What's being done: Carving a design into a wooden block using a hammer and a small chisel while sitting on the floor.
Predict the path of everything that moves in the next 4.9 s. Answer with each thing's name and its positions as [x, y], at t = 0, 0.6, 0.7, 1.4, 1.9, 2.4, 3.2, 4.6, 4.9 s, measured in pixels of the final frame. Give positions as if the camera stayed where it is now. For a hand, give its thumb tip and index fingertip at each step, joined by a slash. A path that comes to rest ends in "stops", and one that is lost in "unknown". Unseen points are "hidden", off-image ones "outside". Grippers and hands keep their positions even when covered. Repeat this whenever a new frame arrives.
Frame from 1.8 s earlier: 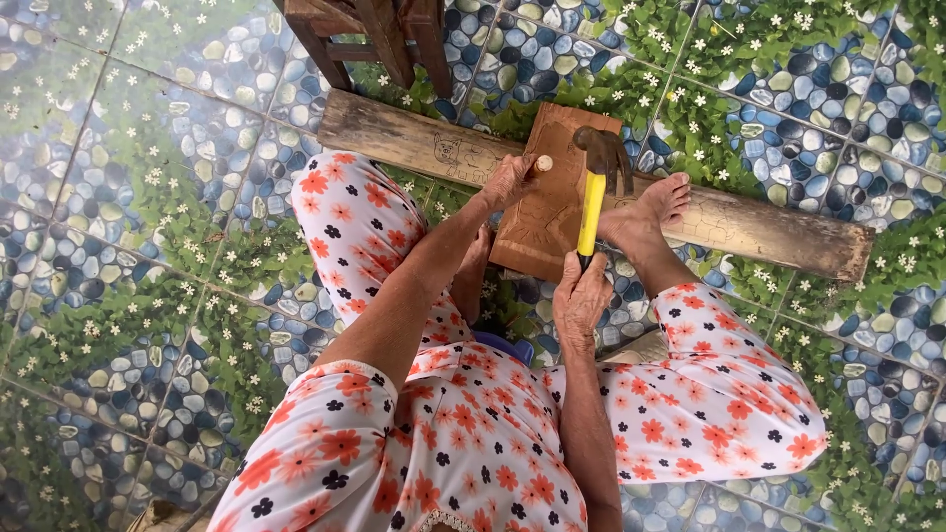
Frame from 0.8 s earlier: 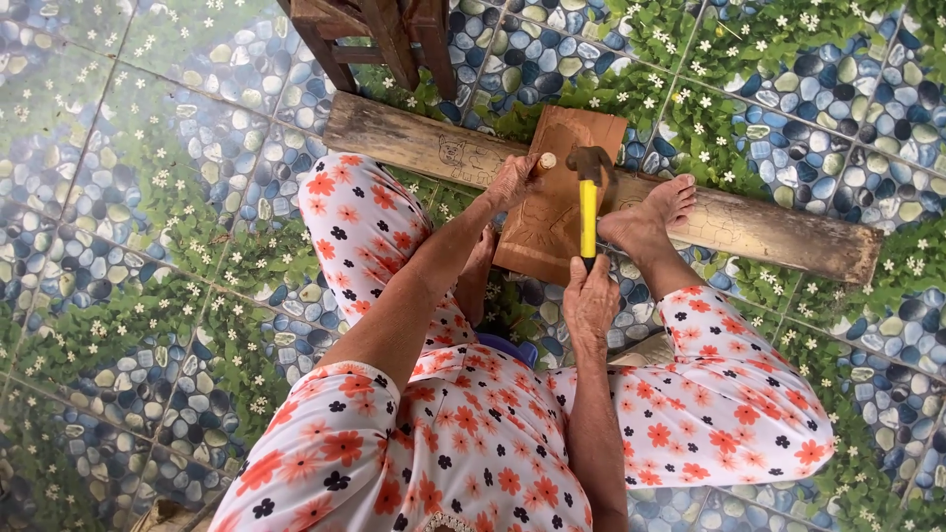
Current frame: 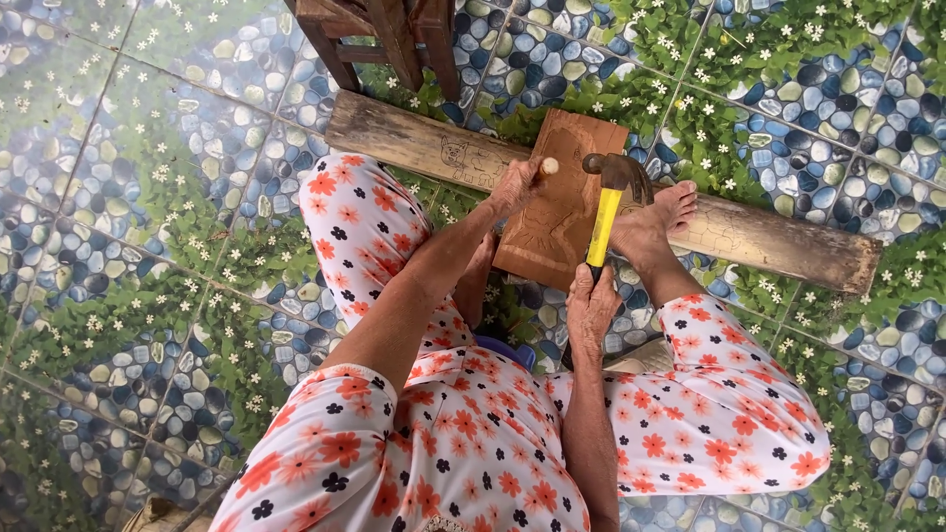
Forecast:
yellow-handled claw hammer: [603, 228] [605, 229] [604, 227] [584, 227] [576, 225] [576, 220] [592, 226] stops
small wooden-handled chisel: [545, 170] [540, 159] [538, 160] [544, 168] [548, 170] [544, 169] [544, 169] [549, 166] [530, 154]
left hand: [542, 190]/[549, 164] [548, 175]/[546, 152] [547, 177]/[545, 151] [541, 184]/[547, 160] [541, 187]/[548, 165] [536, 186]/[546, 166] [540, 184]/[545, 169] [543, 184]/[547, 172] [533, 171]/[533, 163]
right hand: [585, 263]/[582, 273] [587, 263]/[580, 280] [584, 261]/[581, 275] [569, 265]/[587, 263] [560, 263]/[579, 260] [562, 259]/[589, 252] [566, 257]/[574, 250] [567, 257]/[594, 253] [569, 261]/[592, 257]

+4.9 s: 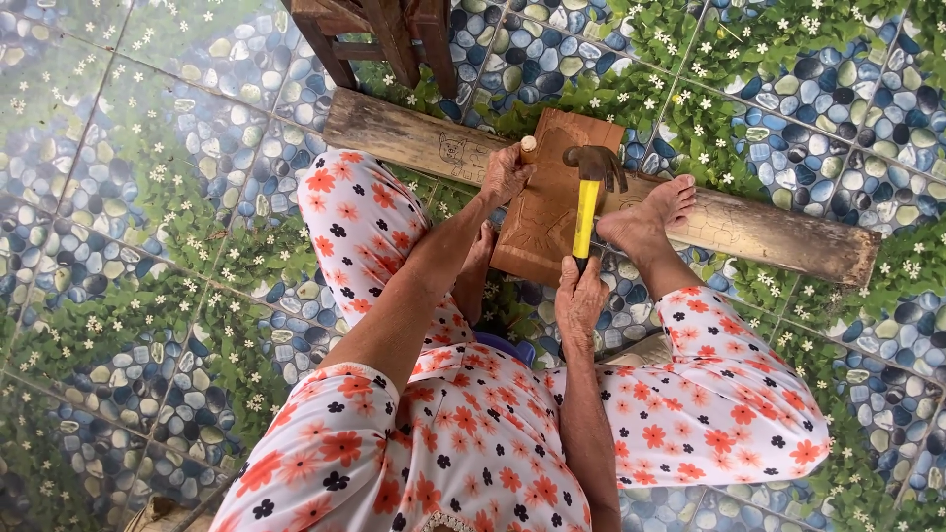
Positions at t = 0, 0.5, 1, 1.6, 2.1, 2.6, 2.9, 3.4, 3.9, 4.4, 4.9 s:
yellow-handled claw hammer: [585, 219] [580, 219] [577, 219] [573, 219] [569, 219] [575, 215] [600, 216] [591, 219] [597, 222] [619, 251] [607, 283]
small wooden-handled chisel: [528, 149] [529, 138] [538, 155] [541, 160] [541, 165] [541, 162] [543, 164] [542, 158] [546, 157] [533, 166] [537, 202]
left hand: [530, 167]/[530, 158] [532, 151]/[530, 139] [541, 171]/[540, 154] [543, 178]/[545, 154] [541, 184]/[541, 173] [535, 179]/[538, 170] [537, 180]/[542, 170] [534, 181]/[542, 161] [538, 173]/[542, 162] [535, 185]/[524, 176] [534, 210]/[526, 206]
right hand: [567, 256]/[590, 252] [565, 256]/[576, 255] [564, 259]/[585, 254] [560, 258]/[584, 252] [555, 259]/[572, 260] [560, 258]/[586, 248] [575, 255]/[578, 249] [572, 256]/[577, 264] [575, 255]/[562, 284] [590, 266]/[581, 272] [584, 281]/[580, 290]

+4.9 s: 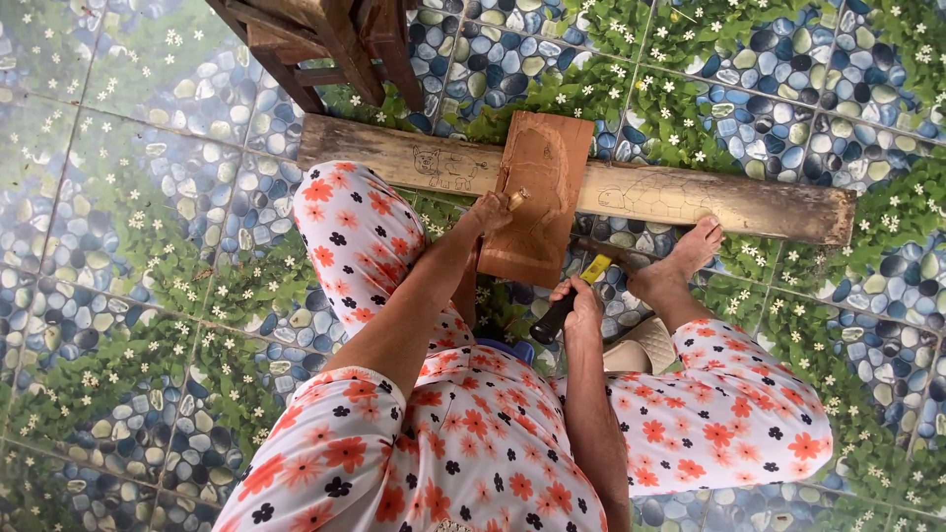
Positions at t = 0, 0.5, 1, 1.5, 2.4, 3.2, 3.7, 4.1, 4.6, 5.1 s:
yellow-handled claw hammer: [593, 272] [582, 266] [599, 260] [613, 236] [574, 244] [575, 242] [579, 237] [614, 254] [606, 246] [606, 239]
small wooden-handled chisel: [516, 201] [534, 190] [554, 177] [513, 139] [506, 158] [526, 175] [514, 177] [528, 209] [524, 223] [527, 242]
reddish carved wooden block: [537, 198] [555, 201] [570, 194] [569, 189] [569, 189] [569, 189] [569, 189] [564, 191] [554, 191] [544, 196]
left hand: [513, 210]/[506, 206] [542, 204]/[536, 201] [562, 198]/[556, 182] [523, 155]/[521, 146] [517, 169]/[516, 159] [534, 183]/[543, 168] [519, 194]/[515, 189] [529, 222]/[525, 223] [537, 238]/[526, 228] [522, 264]/[524, 259]
right hand: [571, 273]/[568, 283] [561, 269]/[560, 278] [575, 265]/[571, 276] [582, 251]/[583, 262] [558, 255]/[552, 260] [558, 253]/[553, 261] [555, 255]/[557, 264] [587, 263]/[577, 276] [579, 261]/[578, 268] [579, 257]/[582, 262]

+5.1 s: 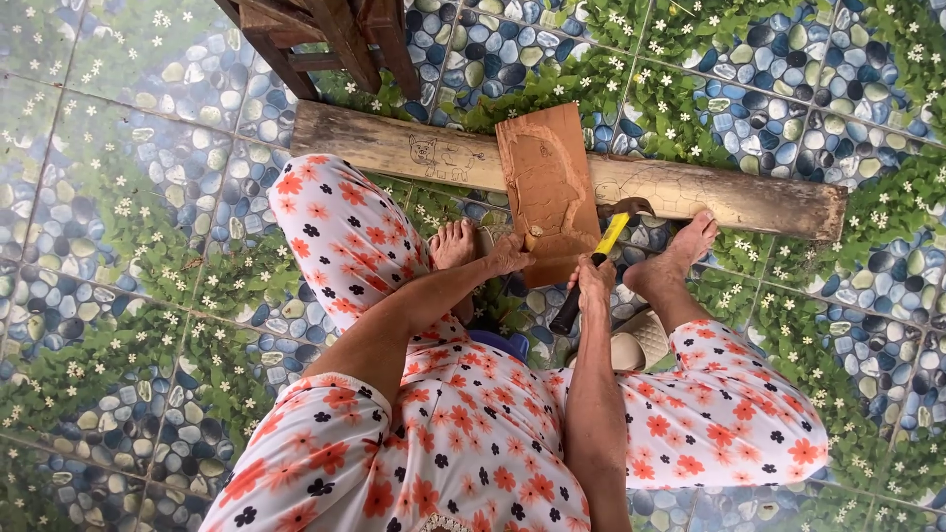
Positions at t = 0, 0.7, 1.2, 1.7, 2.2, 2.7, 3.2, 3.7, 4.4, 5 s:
yellow-handled claw hammer: [609, 238] [607, 212] [637, 266] [628, 273] [628, 276] [621, 271] [621, 271] [616, 264] [616, 255] [614, 254]
small wooden-handled chisel: [531, 239] [541, 204] [532, 163] [541, 165] [542, 165] [539, 160] [534, 158] stops
reddish carved wooden block: [550, 194] [564, 175] [573, 157] stops
left hand: [525, 261]/[527, 256] [551, 223]/[548, 211] [551, 174]/[548, 161] [550, 180]/[551, 169] [553, 176]/[551, 166] [549, 169]/[547, 158] [548, 170]/[546, 159] stops
right hand: [582, 255]/[584, 260] [618, 249]/[692, 228] [608, 276]/[599, 285] [601, 282]/[592, 290] [599, 285]/[591, 293] [593, 281]/[587, 290] [592, 281]/[588, 291] [590, 276]/[585, 286] stops

